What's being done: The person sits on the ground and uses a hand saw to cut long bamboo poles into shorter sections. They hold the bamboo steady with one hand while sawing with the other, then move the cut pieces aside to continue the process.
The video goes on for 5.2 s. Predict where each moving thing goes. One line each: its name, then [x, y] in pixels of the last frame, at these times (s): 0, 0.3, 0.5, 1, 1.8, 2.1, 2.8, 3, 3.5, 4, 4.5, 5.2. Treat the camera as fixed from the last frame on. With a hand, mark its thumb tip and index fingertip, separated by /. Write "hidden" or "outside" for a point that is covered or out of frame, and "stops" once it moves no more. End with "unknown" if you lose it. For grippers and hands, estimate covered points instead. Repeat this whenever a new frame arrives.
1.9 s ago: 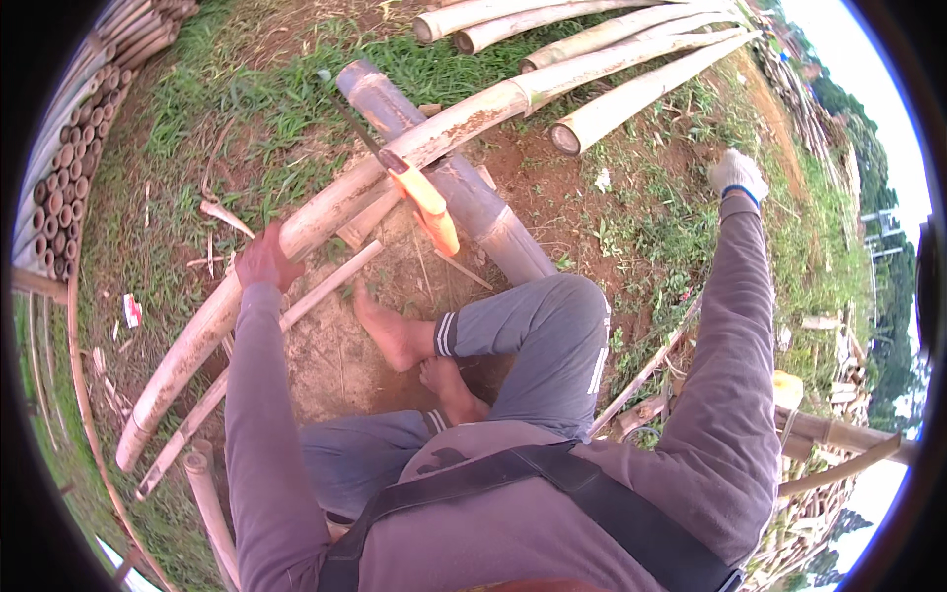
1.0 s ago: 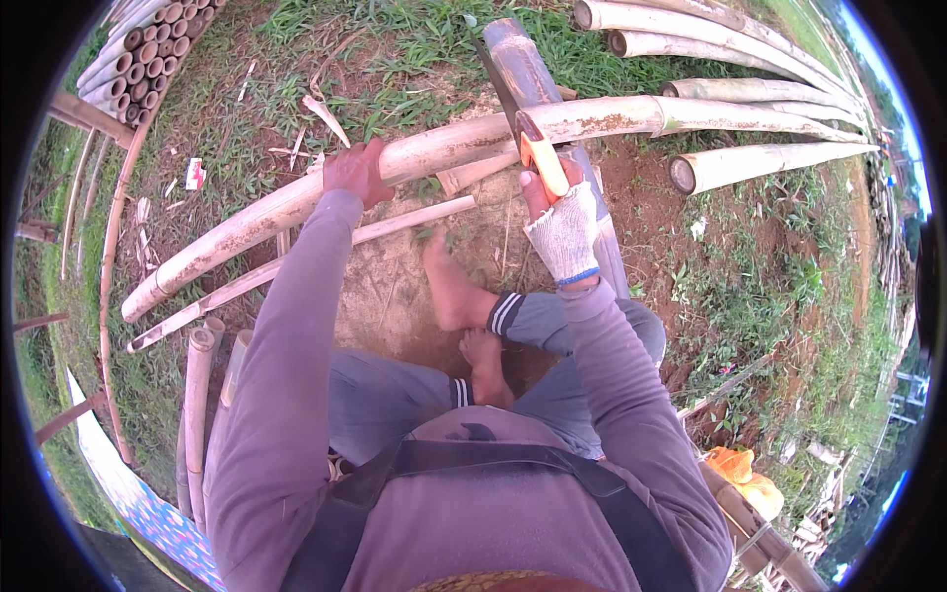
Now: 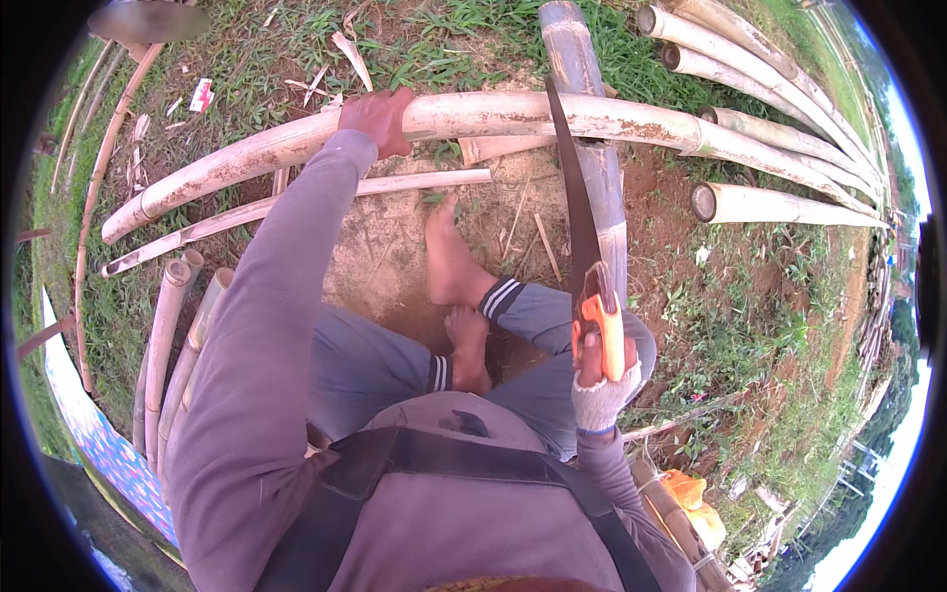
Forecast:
hand saw with orange handle: [583, 237] [580, 125] [579, 216] [576, 184] [575, 139] [576, 213] [579, 182] [574, 109] [572, 108] [575, 108] [572, 104] [570, 161]
right hand: [583, 323]/[595, 320] [603, 178]/[625, 160] [590, 298]/[618, 269] [588, 253]/[604, 229] [594, 210]/[601, 194] [584, 287]/[599, 263] [590, 257]/[600, 234] [584, 168]/[591, 156] [582, 159]/[594, 146] [583, 150]/[592, 140] [584, 157]/[591, 146] [577, 220]/[590, 200]

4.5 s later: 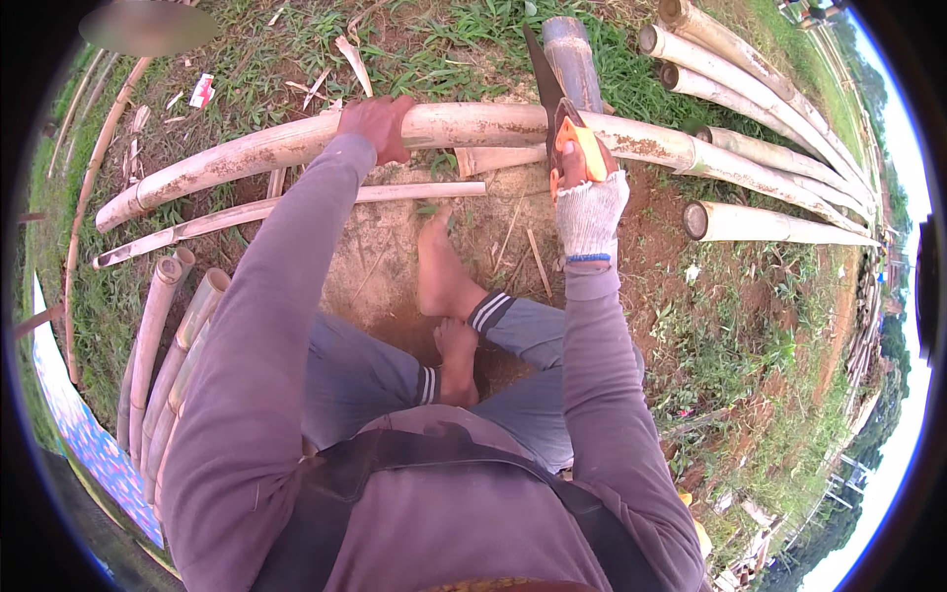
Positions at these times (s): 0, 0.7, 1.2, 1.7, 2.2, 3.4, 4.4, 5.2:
hand saw with orange handle: [559, 115] [558, 172] [556, 151] [558, 154] [556, 129] [561, 254] [552, 254] [554, 130]
right hand: [571, 169]/[578, 157] [563, 231]/[577, 211] [565, 211]/[578, 197] [566, 211]/[578, 197] [562, 182]/[575, 169] [565, 307]/[571, 284] [547, 312]/[570, 287] [541, 177]/[562, 164]

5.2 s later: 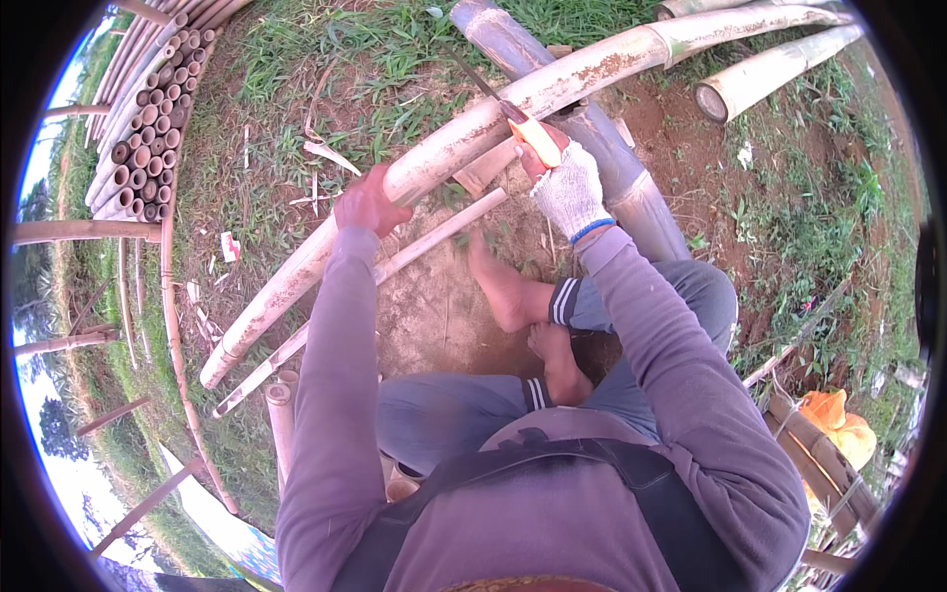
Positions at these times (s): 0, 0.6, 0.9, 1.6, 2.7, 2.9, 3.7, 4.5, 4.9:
hand saw with orange handle: [511, 111] [527, 152] [528, 150] [527, 158] [534, 163] [560, 207] [553, 183] [537, 174] [534, 174]
right hand: [527, 160]/[540, 135] [548, 209]/[562, 182] [549, 207]/[561, 181] [546, 211]/[561, 185] [563, 223]/[573, 193] [588, 264]/[600, 231] [588, 243]/[600, 202] [575, 243]/[588, 201] [559, 240]/[576, 201]

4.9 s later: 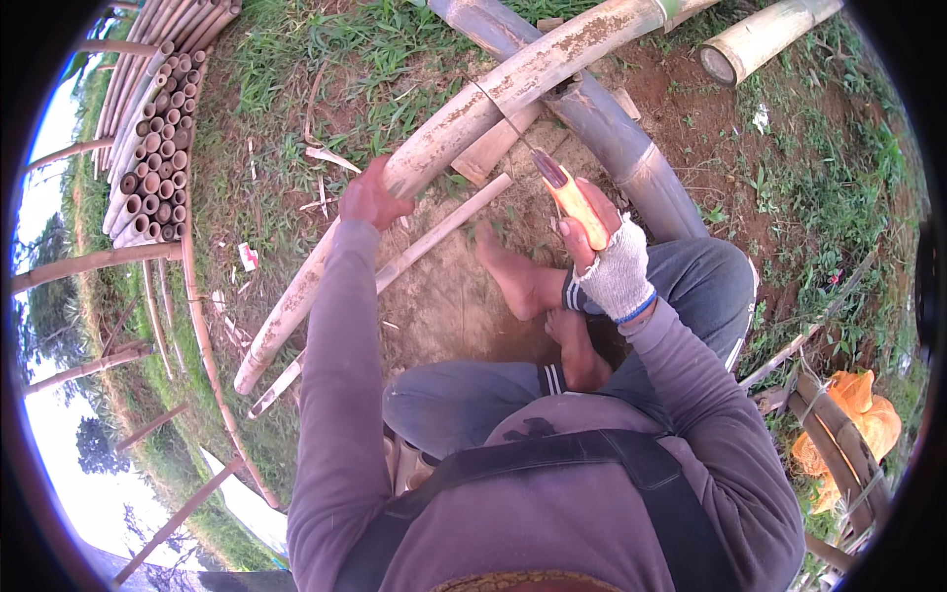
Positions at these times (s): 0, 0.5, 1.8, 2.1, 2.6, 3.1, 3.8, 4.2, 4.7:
hand saw with orange handle: [539, 157] [551, 179] [565, 202] [531, 151] [463, 283] [463, 283] [463, 283] [503, 201] [508, 199]
long bamboo pole: [478, 107] [478, 105] [485, 100] [628, 47] stops
short bamboo section: hidden hidden hidden [345, 206] [321, 348] [332, 385] [331, 468] [342, 459] [335, 464]
left hand: [409, 203]/[384, 158] [406, 205]/[382, 159] [404, 205]/[379, 158] [396, 196]/[367, 149] [421, 303]/[360, 271] [300, 363]/[312, 333] [318, 491]/[334, 504] [325, 454]/[326, 458] [366, 375]/[326, 358]
right hand: [565, 228]/[581, 185] [575, 246]/[592, 203] [581, 254]/[592, 215] [548, 196]/[560, 163] [519, 190]/[505, 126] [556, 320]/[535, 324] [373, 386]/[350, 340] [577, 230]/[577, 212] [598, 252]/[599, 224]

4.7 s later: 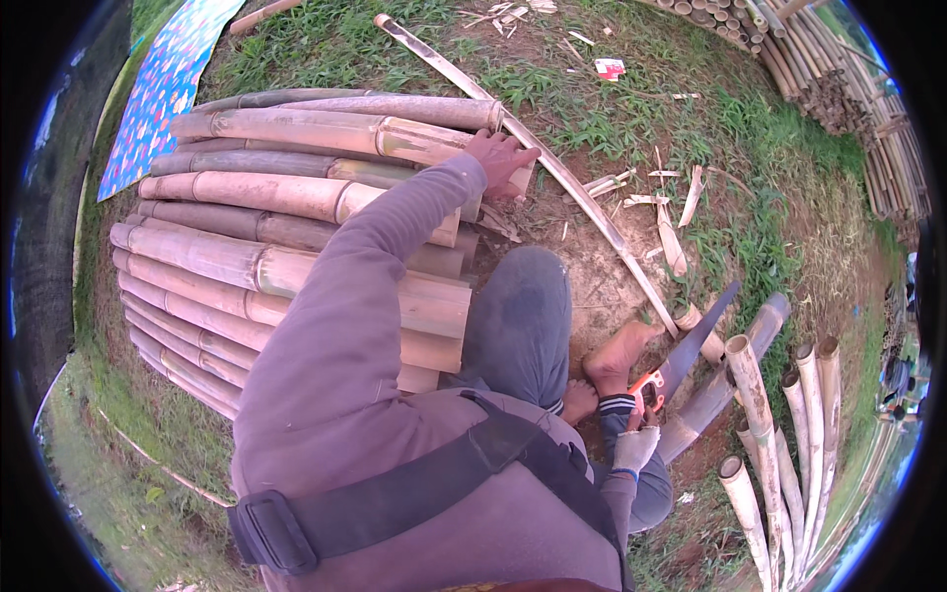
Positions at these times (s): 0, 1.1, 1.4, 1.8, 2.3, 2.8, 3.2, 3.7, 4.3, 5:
long bamboo pole: [764, 437] [764, 437] [764, 437] [764, 437] [764, 437] [764, 437] [764, 437] [764, 437] [784, 455] [792, 457]
left hand: [519, 202]/[536, 155] [550, 272]/[554, 241] [580, 296]/[585, 267] [711, 457]/[733, 455] outside outside outside [681, 480]/[690, 471] [711, 340]/[746, 330] [712, 310]/[746, 293]
right hand: [635, 413]/[648, 408] [608, 399]/[615, 399] [611, 398]/[615, 396] [611, 397]/[618, 392] [616, 416]/[620, 413] [608, 420]/[608, 422] [607, 412]/[605, 415] [668, 496]/[681, 490] [581, 460]/[593, 456] [586, 470]/[590, 468]

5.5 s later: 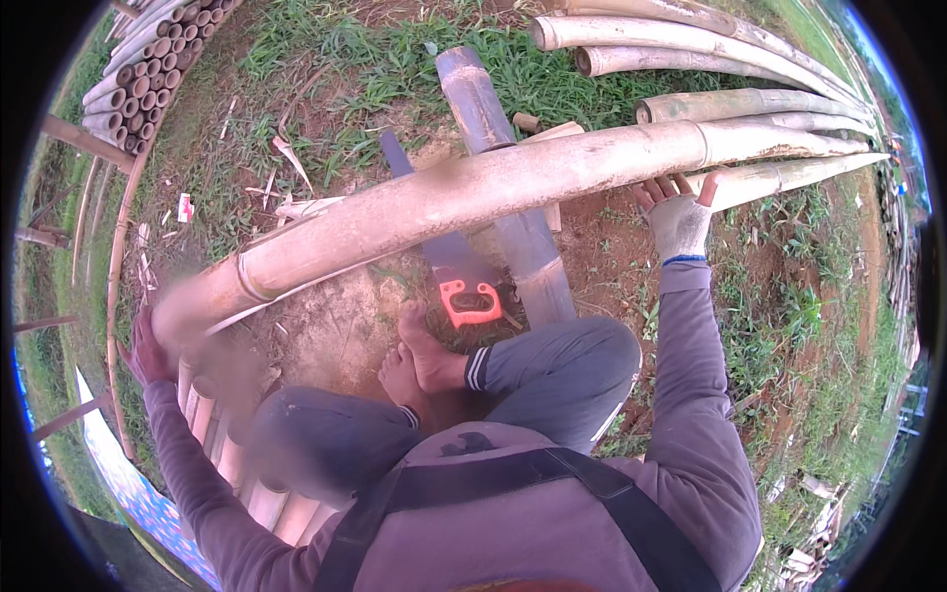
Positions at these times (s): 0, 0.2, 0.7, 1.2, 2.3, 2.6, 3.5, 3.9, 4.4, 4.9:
long bamboo pole: [570, 166] [514, 170] [324, 155] [214, 328] stops
thin split bamboo strip: [311, 401] [311, 401] [311, 401] [273, 285] [206, 326] [205, 313] [215, 310] [212, 315] [222, 299] [239, 270]
left hand: [172, 339]/[147, 302] [162, 357]/[137, 357] [306, 293]/[307, 286] [334, 310]/[320, 278] [335, 283]/[329, 261] [372, 261]/[369, 232] [383, 237]/[379, 213] [383, 249]/[379, 222] [373, 246]/[370, 217] [367, 224]/[366, 189]
right hand: [711, 178]/[672, 171] [618, 142]/[579, 128] [334, 176]/[334, 191] [400, 260]/[410, 245] [418, 262]/[398, 229] [451, 234]/[432, 205] [277, 354]/[292, 340] [236, 411]/[199, 368] [259, 270]/[275, 239] [407, 200]/[404, 171]

